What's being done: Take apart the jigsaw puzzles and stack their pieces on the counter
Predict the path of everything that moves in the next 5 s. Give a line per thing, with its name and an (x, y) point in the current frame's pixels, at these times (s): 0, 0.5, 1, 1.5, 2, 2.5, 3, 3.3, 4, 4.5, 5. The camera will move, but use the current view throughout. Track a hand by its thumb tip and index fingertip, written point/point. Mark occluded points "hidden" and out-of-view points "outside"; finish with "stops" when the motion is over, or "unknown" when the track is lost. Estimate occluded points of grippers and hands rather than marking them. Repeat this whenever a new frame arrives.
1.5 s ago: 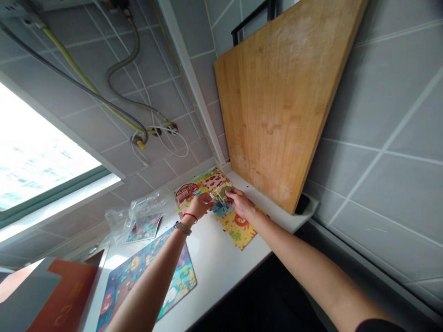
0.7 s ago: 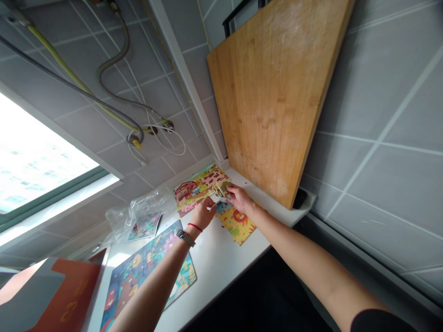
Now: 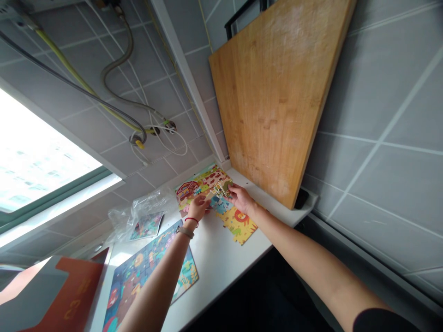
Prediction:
left hand: (212, 198)/(208, 200) (218, 192)/(216, 194) (217, 194)/(217, 195) (222, 217)/(215, 207) (224, 214)/(217, 213) (222, 210)/(216, 211) (224, 218)/(223, 216) (223, 214)/(217, 212) (217, 202)/(214, 198) (223, 213)/(218, 207) (230, 227)/(223, 214)

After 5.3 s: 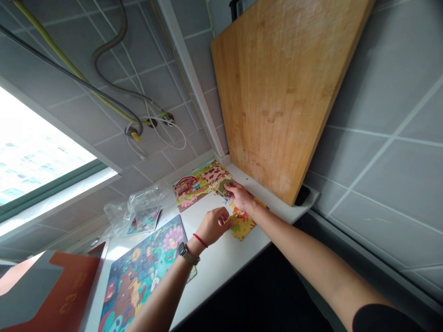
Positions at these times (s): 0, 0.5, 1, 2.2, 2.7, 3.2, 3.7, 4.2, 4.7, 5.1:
stack of puzzle pieces: (222, 187) (222, 185) (221, 187) (223, 186) (220, 188) (215, 192) (209, 204) (212, 206) (220, 179) (228, 170)
yellow puzzle piece: (229, 219) (214, 204) (213, 195) hidden hidden hidden hidden hidden hidden hidden
yellow corner puzzle piece: (239, 231) (239, 231) (239, 231) (236, 225) (211, 198) hidden hidden hidden hidden hidden
left hand: (231, 224)/(227, 222) (214, 204)/(208, 204) (216, 192)/(213, 190) (235, 227)/(231, 217) (215, 195)/(210, 196) (205, 191)/(207, 190) (212, 210)/(205, 202) (216, 211)/(208, 202) (212, 206)/(208, 190) (227, 195)/(219, 189)
right hand: (223, 186)/(226, 184) (225, 184)/(227, 182) (224, 184)/(224, 182) (225, 183)/(227, 182) (223, 186)/(223, 184) (217, 193)/(217, 188) (214, 211)/(206, 196) (216, 211)/(206, 198) (221, 187)/(219, 177) (229, 177)/(230, 172)

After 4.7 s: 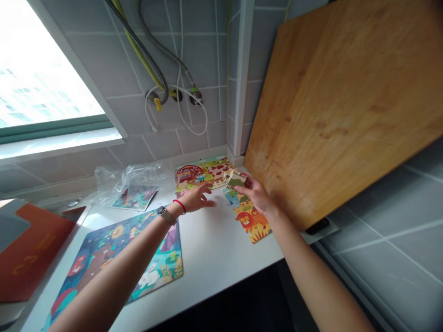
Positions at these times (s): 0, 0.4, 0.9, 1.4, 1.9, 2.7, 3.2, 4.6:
stack of puzzle pieces: (235, 180) (243, 173) (242, 175) (231, 184) (230, 185) (229, 187) (236, 180) (240, 176)
blue-gray puzzle piece: (230, 197) (230, 197) (230, 197) (230, 197) (230, 197) (230, 197) (230, 197) (221, 183)
left hand: (216, 206)/(214, 187) (232, 198)/(225, 189) (229, 194)/(225, 184) (225, 182)/(228, 183) (235, 192)/(230, 180) (229, 198)/(227, 182) (229, 199)/(229, 183) (220, 183)/(221, 186)
right hand: (234, 189)/(234, 178) (243, 181)/(245, 176) (244, 180)/(245, 178) (233, 190)/(231, 183) (230, 193)/(228, 183) (232, 195)/(227, 179) (237, 185)/(239, 176) (245, 180)/(244, 177)

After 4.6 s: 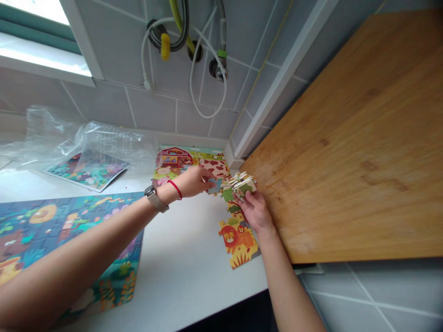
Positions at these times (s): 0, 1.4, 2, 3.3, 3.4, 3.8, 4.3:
stack of puzzle pieces: (240, 185) (219, 197) (220, 198) stops
orange lion puzzle section: (239, 243) (239, 243) (239, 243) (236, 226) (238, 223) (239, 219) (239, 227)
left hand: (214, 186)/(213, 189) (216, 205)/(217, 190) (224, 214)/(221, 192) (223, 214)/(219, 200) stops
right hand: (245, 192)/(244, 186) (219, 206)/(222, 187) (220, 210)/(223, 187) (235, 209)/(235, 208) (235, 206)/(235, 205) (242, 200)/(241, 196) (226, 190)/(224, 189)

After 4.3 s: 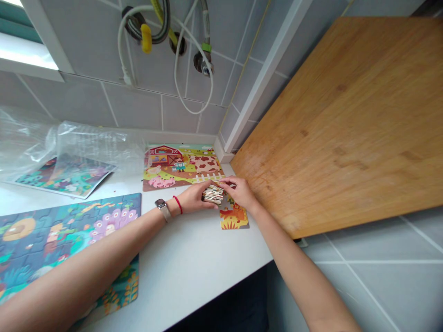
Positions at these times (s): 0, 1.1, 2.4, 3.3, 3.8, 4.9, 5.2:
stack of puzzle pieces: (213, 195) (195, 208) (199, 223) (221, 230) (222, 228) (211, 235) (210, 233)
left hand: (218, 209)/(216, 192) (204, 222)/(200, 202) (204, 241)/(205, 217) (227, 252)/(229, 222) (233, 246)/(229, 221) (217, 255)/(217, 228) (217, 252)/(217, 225)
right hand: (219, 184)/(217, 183) (233, 207)/(233, 193) (226, 237)/(222, 215) (228, 232)/(226, 213) (238, 227)/(232, 213) (215, 193)/(217, 182) (218, 186)/(223, 185)

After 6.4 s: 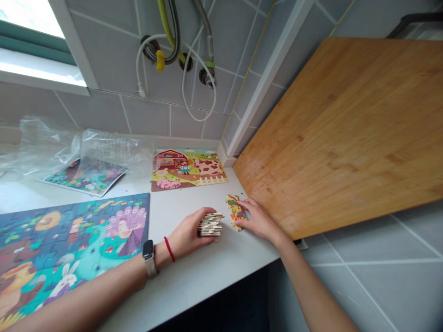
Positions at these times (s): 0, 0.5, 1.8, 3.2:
orange lion puzzle section: (236, 213) (238, 227) stops
right hand: (236, 222)/(234, 201) (236, 222)/(236, 209) (239, 237)/(234, 216) (238, 234)/(236, 213)

